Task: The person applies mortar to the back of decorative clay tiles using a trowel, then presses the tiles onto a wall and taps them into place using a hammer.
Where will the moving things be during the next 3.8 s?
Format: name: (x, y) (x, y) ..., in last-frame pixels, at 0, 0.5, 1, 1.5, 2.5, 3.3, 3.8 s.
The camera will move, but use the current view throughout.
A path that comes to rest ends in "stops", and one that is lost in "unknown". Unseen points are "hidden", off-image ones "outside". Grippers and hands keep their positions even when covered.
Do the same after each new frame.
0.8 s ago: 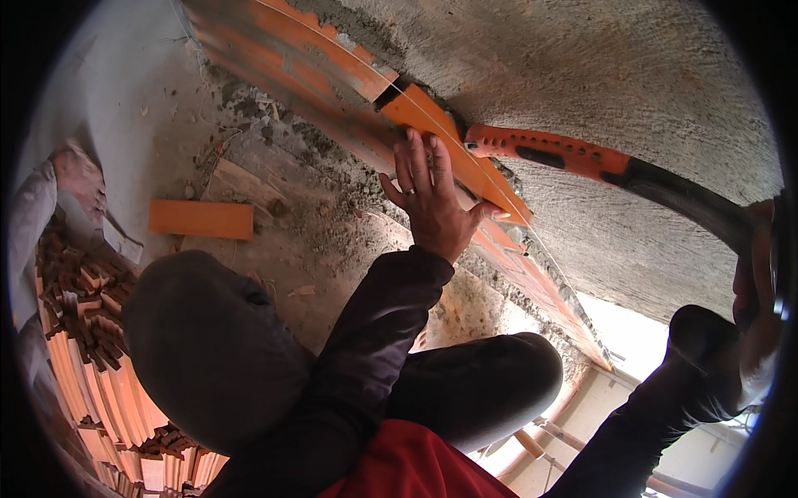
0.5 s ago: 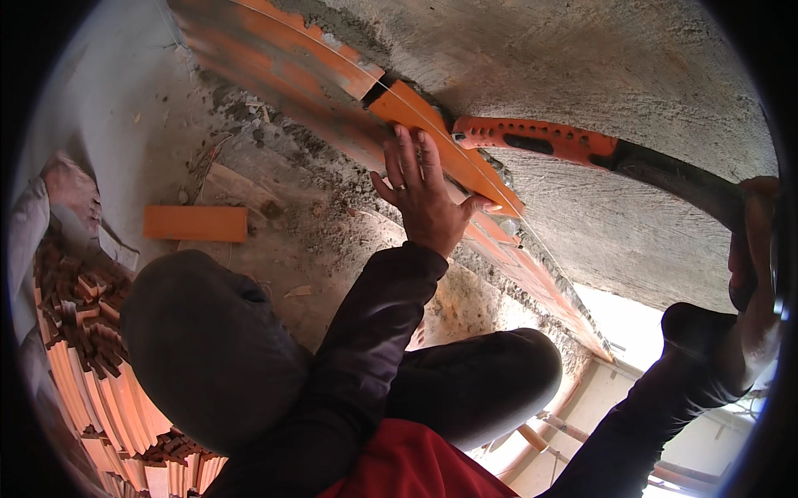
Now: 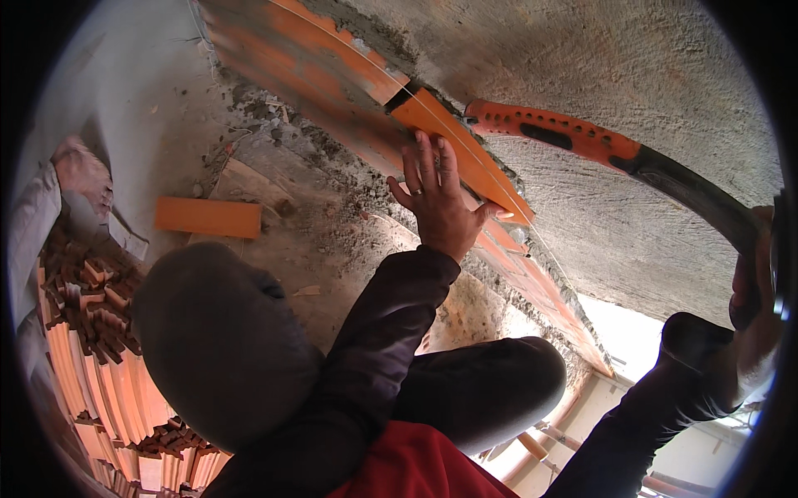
orange and black hammer: (640, 159) (606, 133) (609, 111) (625, 111) (649, 244) (466, 315) (372, 291)
orange clay tile: (464, 157) (466, 157) (466, 156) (466, 156) (467, 156) (478, 167) (478, 167)

